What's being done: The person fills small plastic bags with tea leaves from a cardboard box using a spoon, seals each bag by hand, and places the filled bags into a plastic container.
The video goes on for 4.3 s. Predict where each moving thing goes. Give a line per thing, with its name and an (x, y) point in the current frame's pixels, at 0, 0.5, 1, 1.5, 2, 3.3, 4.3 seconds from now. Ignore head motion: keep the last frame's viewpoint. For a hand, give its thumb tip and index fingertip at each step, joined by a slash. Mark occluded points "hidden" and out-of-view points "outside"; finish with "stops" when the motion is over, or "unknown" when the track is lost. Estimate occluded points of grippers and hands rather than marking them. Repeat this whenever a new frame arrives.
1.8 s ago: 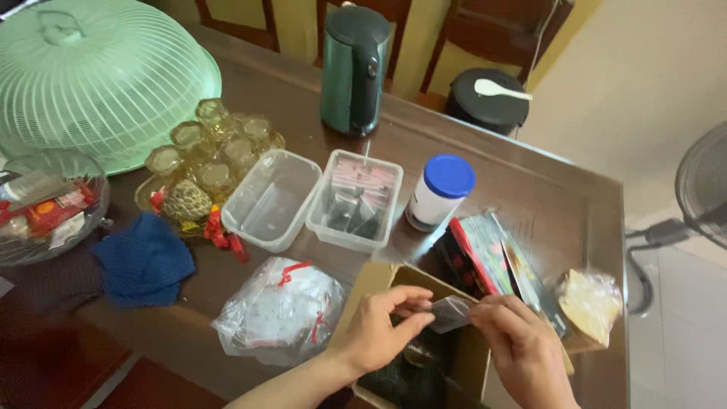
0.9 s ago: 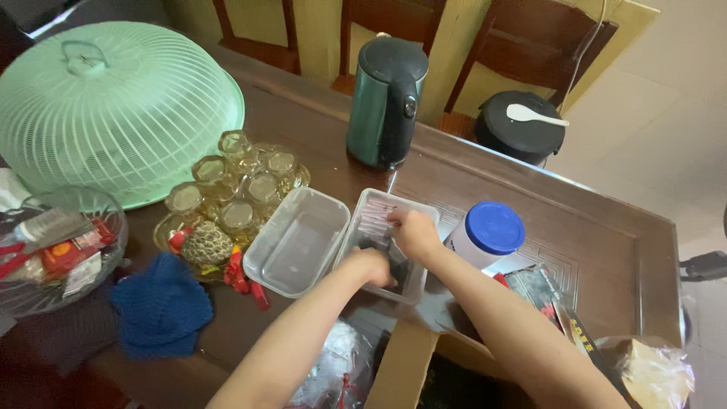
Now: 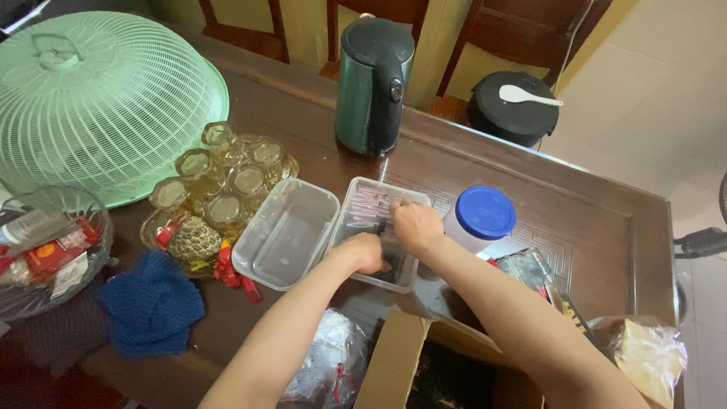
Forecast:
left hand: (387, 270)/(372, 258) (380, 271)/(379, 264) (364, 246)/(370, 245) (337, 353)/(333, 337) (299, 342)/(304, 321) outside outside
right hand: (401, 218)/(399, 214) (397, 254)/(394, 253) (383, 262)/(378, 255) (359, 326)/(352, 317) (355, 366)/(349, 356) outside outside

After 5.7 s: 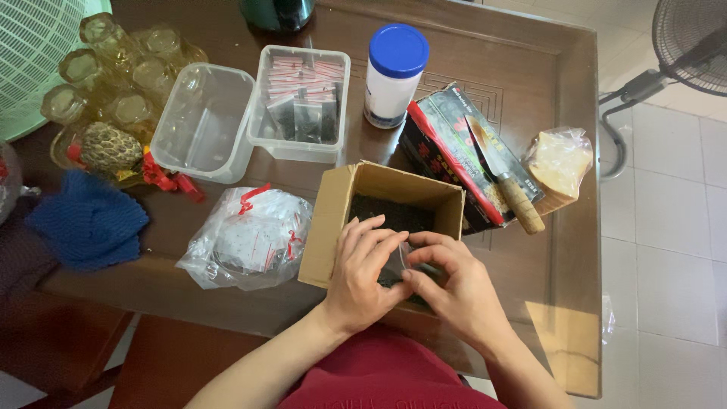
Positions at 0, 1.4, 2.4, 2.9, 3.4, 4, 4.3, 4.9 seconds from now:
small clear zip bag: (396, 260) (365, 227) (365, 228) (364, 226) (362, 226) (369, 229) (385, 242) (390, 241)
gold metal spoon: (387, 262) (387, 262) (396, 245) (392, 243) (393, 243) (433, 245) (456, 231) (439, 232)
left hand: (413, 274)/(403, 234) (386, 240)/(366, 207) (384, 239)/(365, 207) (384, 238)/(366, 207) (384, 237)/(366, 208) (389, 242)/(369, 209) (406, 252)/(385, 218) (409, 254)/(389, 220)
right hand: (409, 276)/(413, 262) (440, 267)/(429, 260) (419, 268)/(396, 259) (406, 264)/(390, 252) (415, 264)/(397, 258) (481, 254)/(470, 246) (510, 251)/(502, 238) (501, 253)/(486, 238)

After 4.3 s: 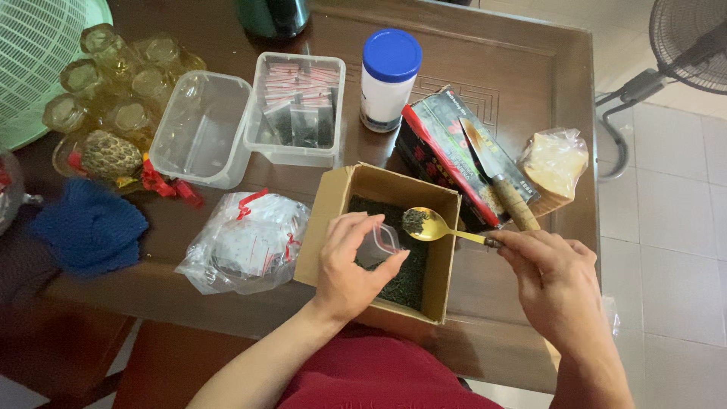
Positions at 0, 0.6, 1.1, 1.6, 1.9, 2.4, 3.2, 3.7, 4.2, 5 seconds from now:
small clear zip bag: (379, 243) (384, 242) (374, 236) (378, 238) (366, 230) (359, 226) (361, 229) (375, 236) (371, 235) (362, 225)
gold metal spoon: (450, 232) (430, 232) (398, 251) (394, 250) (391, 250) (387, 250) (427, 245) (416, 232) (423, 215) (390, 250)
left hand: (400, 253)/(380, 220) (404, 255)/(383, 221) (394, 247)/(377, 211) (395, 254)/(380, 215) (388, 243)/(371, 209) (382, 234)/(364, 212) (381, 240)/(363, 213) (394, 249)/(376, 215) (393, 248)/(374, 216) (383, 236)/(366, 207)
right hand: (505, 252)/(497, 239) (495, 253)/(480, 238) (425, 263)/(409, 250) (408, 262)/(401, 258) (410, 267)/(399, 264) (409, 261)/(400, 260) (484, 256)/(471, 245) (476, 250)/(467, 234) (480, 240)/(473, 221) (407, 272)/(391, 265)

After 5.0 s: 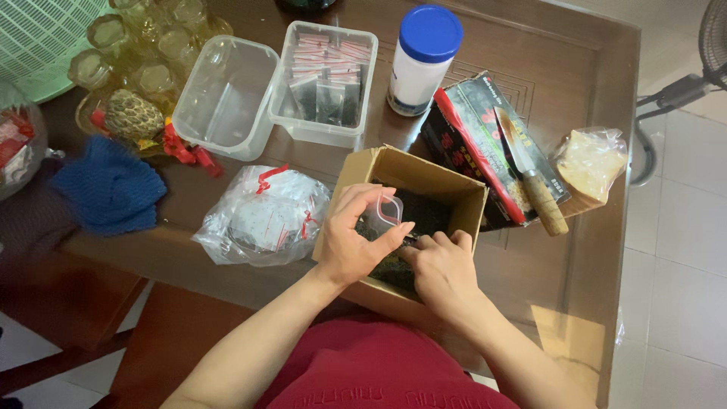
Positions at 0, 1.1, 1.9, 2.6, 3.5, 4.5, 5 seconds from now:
small clear zip bag: (385, 212) (391, 222) (401, 233) (424, 248) (423, 240) (344, 119) (354, 116)
gold metal spoon: (409, 240) (450, 217) hidden hidden hidden hidden (377, 254)
left hand: (405, 226)/(390, 194) (410, 234)/(397, 198) (420, 248)/(407, 208) (419, 274)/(430, 239) (415, 254)/(421, 250) (352, 145)/(354, 145) (353, 137)/(357, 135)
right hand: (423, 263)/(407, 255) (508, 240)/(498, 227) (437, 262)/(431, 255) (454, 231)/(447, 243) (448, 225)/(444, 228) (359, 103)/(356, 105) (365, 103)/(358, 99)

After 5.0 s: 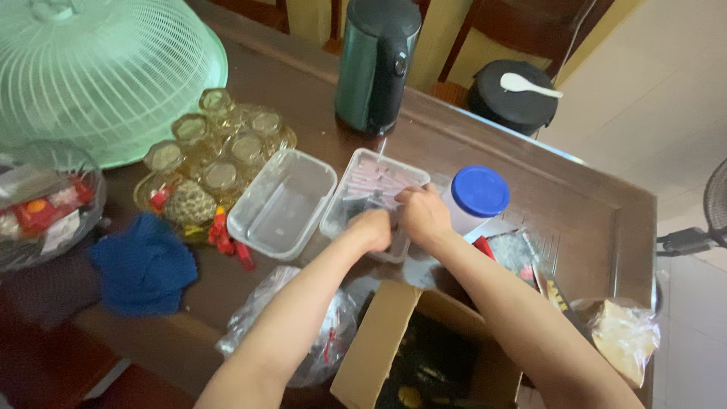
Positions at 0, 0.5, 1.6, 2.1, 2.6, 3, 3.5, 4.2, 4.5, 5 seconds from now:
small clear zip bag: hidden hidden (425, 361) (448, 392) (441, 387) (437, 389) (440, 386) (423, 362) (421, 359) (428, 362)
left hand: (387, 234)/(390, 231) (332, 300)/(332, 288) (427, 405)/(427, 347) outside/(461, 378) outside/(452, 367) (448, 408)/(453, 372) (451, 406)/(449, 369) (442, 380)/(425, 337) (441, 382)/(424, 334) (445, 382)/(430, 338)
right hand: (406, 208)/(399, 202) (353, 308)/(352, 297) (446, 374)/(449, 365) (460, 401)/outside outside/(463, 396) outside/(446, 393) outside/(447, 394) (458, 380)/(447, 368) (459, 373)/(448, 370) (440, 371)/(434, 364)

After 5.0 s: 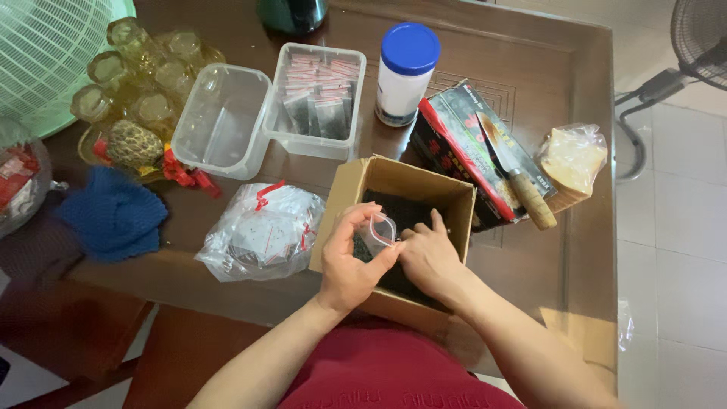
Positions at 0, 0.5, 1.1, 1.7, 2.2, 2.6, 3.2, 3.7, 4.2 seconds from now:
gold metal spoon: hidden hidden (424, 253) (436, 228) (433, 226) (433, 221) hidden hidden (430, 245)
right hand: (412, 257)/(407, 254) (426, 266)/(404, 251) (467, 253)/(447, 248) (480, 241)/(472, 229) (479, 245)/(467, 234) (479, 246)/(469, 232) (408, 253)/(406, 253) (412, 260)/(397, 258) (467, 253)/(454, 244)

